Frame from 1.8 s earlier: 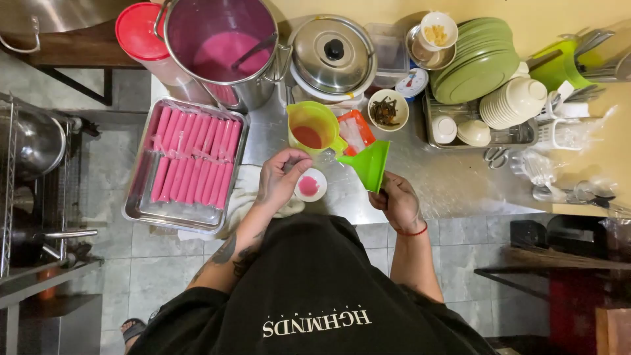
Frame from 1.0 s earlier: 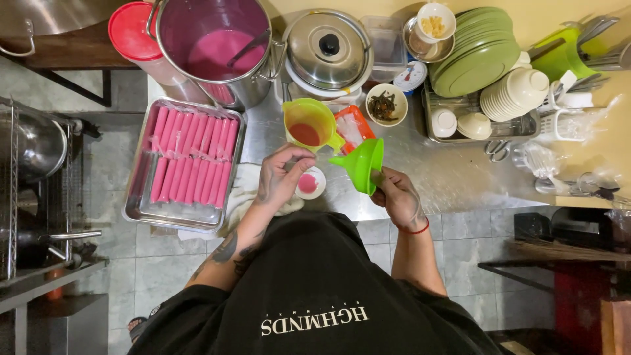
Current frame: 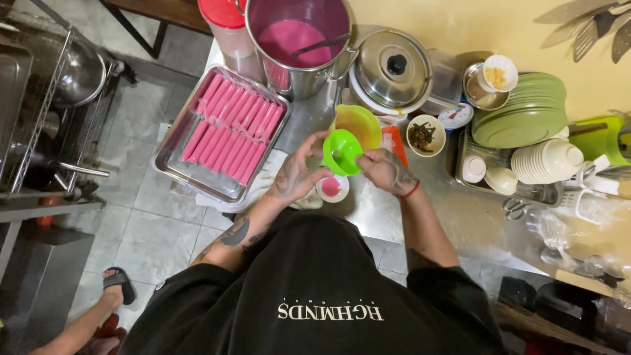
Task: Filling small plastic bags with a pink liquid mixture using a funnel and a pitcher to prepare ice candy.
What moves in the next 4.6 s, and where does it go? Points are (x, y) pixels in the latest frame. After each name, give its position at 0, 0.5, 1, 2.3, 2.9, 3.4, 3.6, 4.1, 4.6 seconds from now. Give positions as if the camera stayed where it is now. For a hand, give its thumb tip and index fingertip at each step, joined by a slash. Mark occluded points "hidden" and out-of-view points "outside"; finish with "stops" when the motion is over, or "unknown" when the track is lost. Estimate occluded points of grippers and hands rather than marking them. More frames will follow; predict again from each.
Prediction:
green plastic funnel: (342, 152) (346, 132) (351, 127) (348, 119) (350, 133) (356, 146) (340, 159) (298, 174) (294, 168)
narrow plastic ice candy bag: (326, 172) (332, 164) (335, 157) (334, 150) hidden hidden hidden hidden hidden
white cloth towel: (271, 177) (271, 177) (271, 177) (271, 177) (271, 177) (291, 185) (289, 184) (270, 181) (283, 193)
left hand: (335, 175)/(329, 132) (343, 152)/(334, 119) (343, 144)/(336, 111) (338, 146)/(324, 102) (335, 157)/(310, 108) (282, 174)/(279, 164) (280, 173)/(276, 167) (272, 195)/(269, 188) (275, 194)/(271, 185)
right hand: (356, 161)/(358, 171) (368, 132)/(370, 150) (368, 130)/(375, 141) (365, 112)/(366, 131) (361, 137)/(347, 138) (366, 143)/(361, 152) (350, 154)/(348, 159) (309, 172)/(309, 177) (306, 166)/(307, 171)

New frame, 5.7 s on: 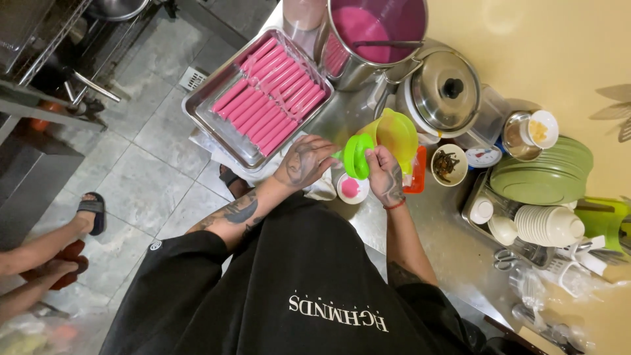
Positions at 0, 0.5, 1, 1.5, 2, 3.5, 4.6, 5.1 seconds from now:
green plastic funnel: (357, 156) (373, 149) (386, 141) (389, 140) (390, 137) (395, 126) (425, 112) (430, 107)
yellow-green plastic pitcher: (391, 137) (391, 137) (391, 137) (391, 137) (391, 137) (477, 134) (503, 107) (503, 101)
narrow plastic ice candy bag: hidden (347, 161) (359, 151) hidden hidden (380, 156) (400, 140) (402, 138)
left hand: (336, 161)/(337, 151) (352, 158)/(360, 127) (364, 156)/(369, 118) (377, 155)/(379, 121) (374, 152)/(380, 108) (385, 145)/(374, 89) (409, 135)/(412, 71) (414, 127)/(412, 73)
right hand: (370, 150)/(367, 160) (386, 147)/(381, 157) (399, 141)/(393, 154) (408, 139)/(407, 153) (407, 139)/(408, 153) (511, 113)/(528, 128) (524, 79)/(566, 89) (528, 71)/(569, 85)

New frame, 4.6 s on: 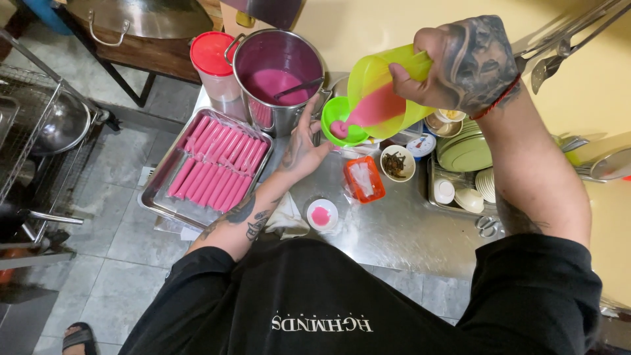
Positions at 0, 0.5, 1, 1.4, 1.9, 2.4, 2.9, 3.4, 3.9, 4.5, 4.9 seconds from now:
green plastic funnel: (342, 121) (346, 116) (342, 114) (341, 113) (342, 109) (341, 109) (340, 108) (330, 97) (308, 102) (307, 130) (317, 143)
yellow-green plastic pitcher: (387, 94) (388, 89) (397, 87) (402, 88) (405, 87) (392, 87) (388, 80) (399, 88) (341, 147) (331, 149) (331, 149)
narrow plastic ice candy bag: (333, 151) (336, 149) (326, 144) (325, 152) (322, 150) (322, 150) (319, 148) (301, 142) (294, 142) (297, 153) (298, 161)
left hand: (338, 144)/(317, 94) (340, 136)/(320, 96) (341, 134)/(318, 94) (335, 137)/(322, 94) (340, 129)/(321, 89) (339, 131)/(323, 88) (337, 130)/(323, 89) (320, 124)/(302, 75) (305, 129)/(288, 85) (303, 146)/(286, 110) (308, 163)/(295, 123)
right hand: (389, 69)/(424, 65) (392, 62)/(426, 61) (419, 49)/(451, 63) (419, 50)/(450, 65) (406, 52)/(442, 56) (389, 63)/(427, 50) (399, 46)/(437, 37) (452, 64)/(450, 89) (368, 148)/(366, 154) (356, 140)/(339, 153) (345, 153)/(340, 157)

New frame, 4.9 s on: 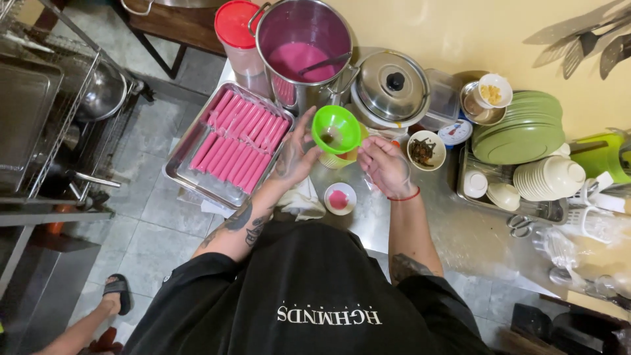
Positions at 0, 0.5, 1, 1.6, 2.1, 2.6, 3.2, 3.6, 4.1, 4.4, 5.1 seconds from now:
green plastic funnel: (336, 129) (385, 171) (351, 195) (346, 191) stops
narrow plastic ice candy bag: (315, 147) (317, 155) (323, 152) (349, 150) (337, 163) (336, 161) (329, 176) (332, 179) (339, 180) stops
left hand: (325, 149)/(314, 106) (325, 157)/(313, 119) (333, 155)/(323, 117) (359, 156)/(370, 119) (356, 148)/(367, 117) (350, 139)/(358, 111) (328, 145)/(327, 142) (343, 154)/(337, 166) (353, 152)/(350, 161) (360, 148)/(354, 156) (358, 132)/(357, 142)
right hand: (365, 141)/(360, 145) (405, 192)/(401, 200) (362, 210)/(359, 214) (333, 162)/(340, 145) (338, 154)/(336, 163) (338, 142)/(329, 150) (338, 145)/(335, 153) (332, 156)/(331, 160) (340, 157)/(335, 157) (341, 152)/(338, 163) (348, 152)/(345, 161)

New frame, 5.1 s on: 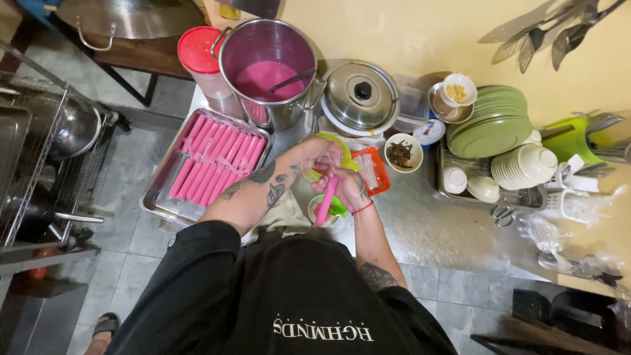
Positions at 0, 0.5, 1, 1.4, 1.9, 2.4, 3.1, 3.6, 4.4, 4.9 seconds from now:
narrow plastic ice candy bag: (327, 195) (322, 204) (307, 230) (287, 229) (283, 224) (285, 223) (266, 205) (282, 212) (313, 228) (301, 197)
white cloth towel: (286, 213) (286, 213) (280, 204) (269, 197) (265, 199) (264, 199) (268, 200) (277, 200) (277, 208) (268, 213)
left hand: (339, 142)/(339, 152) (271, 187)/(269, 181) (277, 210)/(274, 212) (261, 210)/(261, 202) (271, 208)/(271, 199) (265, 205)/(268, 196) (277, 210)/(275, 200) (278, 196)/(276, 199) (278, 200)/(268, 206) (309, 191)/(312, 185)
right hand: (331, 165)/(329, 174) (326, 177)/(325, 189) (293, 207)/(294, 219) (275, 206)/(276, 217) (268, 201)/(269, 212) (270, 193)/(266, 205) (266, 208)/(269, 222) (277, 212)/(278, 224) (306, 209)/(304, 225) (302, 202)/(299, 213)

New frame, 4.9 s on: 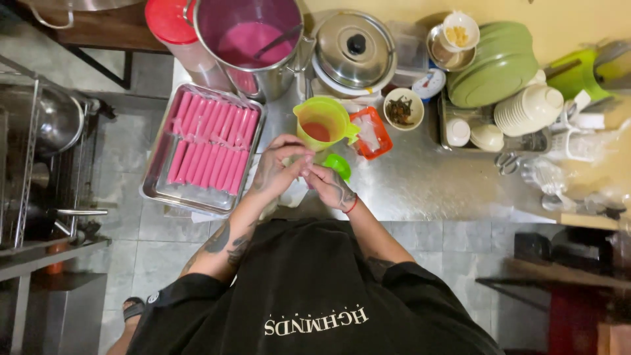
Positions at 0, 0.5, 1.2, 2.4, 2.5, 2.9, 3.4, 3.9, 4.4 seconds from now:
narrow plastic ice candy bag: (303, 166) (314, 138) (305, 138) (272, 218) (265, 224) (251, 221) (249, 208) hidden hidden
small white tissue: hidden hidden hidden hidden (226, 219) (210, 230) (225, 219) (234, 207) (226, 209)
left hand: (310, 159)/(312, 152) (317, 137)/(317, 139) (304, 142)/(300, 136) (240, 210)/(243, 214) (237, 212)/(240, 214) (228, 224)/(221, 217) (230, 230)/(215, 215) (244, 210)/(231, 203) (232, 210)/(233, 209)
right hand: (304, 171)/(303, 183) (315, 142)/(315, 128) (303, 141)/(307, 122) (269, 216)/(272, 214) (261, 217)/(266, 214) (240, 210)/(247, 205) (242, 204)/(247, 198) (241, 202)/(242, 202) (237, 209)/(235, 208)

